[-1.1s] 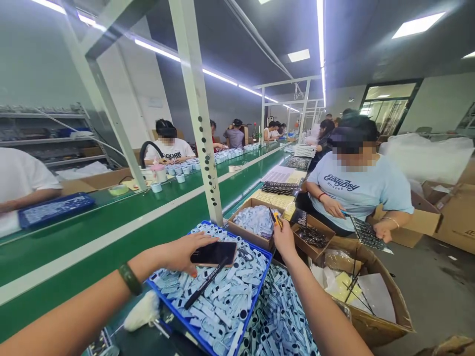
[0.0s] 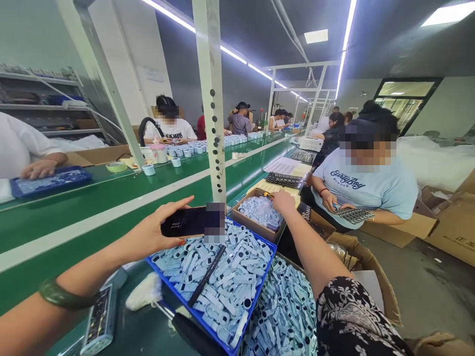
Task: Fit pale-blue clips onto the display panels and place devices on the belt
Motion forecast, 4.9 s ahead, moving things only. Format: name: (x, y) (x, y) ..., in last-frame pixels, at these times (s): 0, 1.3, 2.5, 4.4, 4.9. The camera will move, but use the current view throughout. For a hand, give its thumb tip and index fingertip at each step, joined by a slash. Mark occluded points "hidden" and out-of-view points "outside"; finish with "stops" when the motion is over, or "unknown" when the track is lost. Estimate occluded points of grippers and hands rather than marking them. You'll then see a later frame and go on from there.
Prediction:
black smartphone: (190, 222) (220, 222) (261, 204) (252, 207) (252, 207)
left hand: (182, 236)/(189, 199) (209, 233)/(219, 198) (235, 209)/(239, 203) unknown
right hand: (270, 202)/(272, 197) (272, 206)/(275, 201) (274, 218)/(267, 214) (278, 196)/(283, 194) (269, 197)/(275, 194)

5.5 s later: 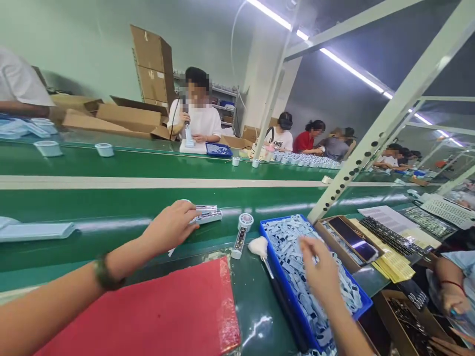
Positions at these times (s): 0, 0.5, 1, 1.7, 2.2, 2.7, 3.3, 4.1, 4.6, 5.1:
pale-blue handheld fan: (200, 218) (196, 217) (175, 302) (169, 309) (169, 306) (159, 334) (168, 340) (230, 219) (257, 196) (280, 198)
pale-blue handheld fan: (199, 209) (199, 209) (199, 209) (199, 209) (199, 209) (199, 209) (199, 209) (199, 209) (236, 202) (209, 249)
pale-blue clip: hidden hidden hidden (179, 294) (181, 307) (169, 331) (180, 337) hidden hidden hidden
left hand: (194, 223)/(198, 219) (194, 214)/(195, 215) (172, 301)/(180, 303) (178, 298)/(183, 295) (171, 306)/(182, 307) unknown
right hand: (304, 245)/(299, 238) (290, 248)/(284, 245) (284, 251)/(277, 251) (191, 295)/(180, 287) (183, 315)/(188, 312) (166, 352)/(178, 310) (179, 350)/(178, 317) (237, 236)/(237, 223) (263, 198)/(266, 198) (277, 230)/(273, 229)

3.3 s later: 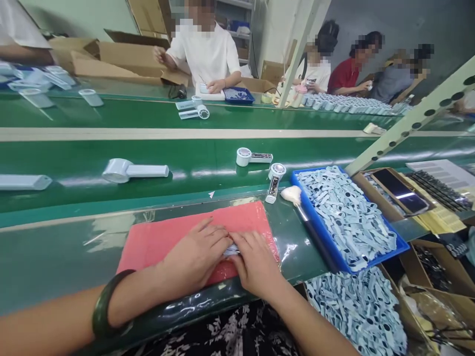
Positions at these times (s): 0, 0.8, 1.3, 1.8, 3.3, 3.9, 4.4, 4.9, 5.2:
pale-blue handheld fan: (225, 251) (265, 158) (285, 142) (328, 144) stops
pale-blue handheld fan: (253, 157) (253, 157) (265, 152) (249, 191) (238, 242) (260, 147) (274, 145) stops
pale-blue handheld fan: (275, 182) (275, 182) (275, 182) (275, 182) (275, 182) (275, 182) (275, 182) (271, 184) (242, 217)
pale-blue clip: hidden hidden hidden hidden hidden hidden hidden (325, 202) (293, 213)
left hand: (219, 256)/(231, 248) (225, 181)/(230, 168) (261, 157)/(260, 154) (243, 194)/(248, 190) (234, 246)/(240, 242) (251, 139)/(256, 147) (280, 161)/(300, 171) (266, 166)/(279, 174) (236, 213)/(242, 214)
right hand: (232, 258)/(227, 238) (272, 182)/(270, 170) (292, 148)/(295, 148) (309, 180)/(304, 178) (243, 245)/(235, 232) (324, 208)/(318, 203) (318, 210)/(316, 208) (323, 204)/(321, 198) (300, 218)/(290, 206)

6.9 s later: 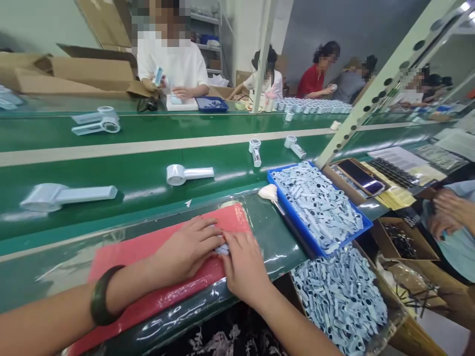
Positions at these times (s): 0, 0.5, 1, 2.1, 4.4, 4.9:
pale-blue handheld fan: (215, 248) (238, 167) (273, 146) stops
pale-blue handheld fan: (189, 174) (189, 174) (203, 169) hidden hidden (240, 150)
left hand: (218, 245)/(227, 243) (228, 169)/(233, 170) (215, 167)/(219, 161) unknown
right hand: (225, 255)/(222, 235) (292, 212)/(288, 202) (310, 196)/(306, 195) (262, 230)/(252, 227) (324, 232)/(324, 229) (273, 222)/(266, 222)

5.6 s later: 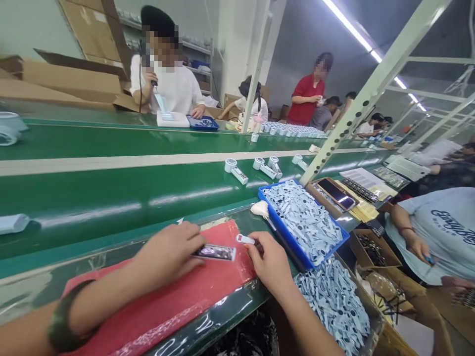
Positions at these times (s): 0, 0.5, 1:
pale-blue handheld fan: (202, 251) (198, 258) (201, 261)
pale-blue clip: (245, 239) (214, 254) (217, 256)
left hand: (199, 253)/(199, 248) (214, 260)/(217, 253) (211, 254)/(216, 257)
right hand: (249, 245)/(245, 242) (223, 258)/(221, 259) (225, 259)/(221, 259)

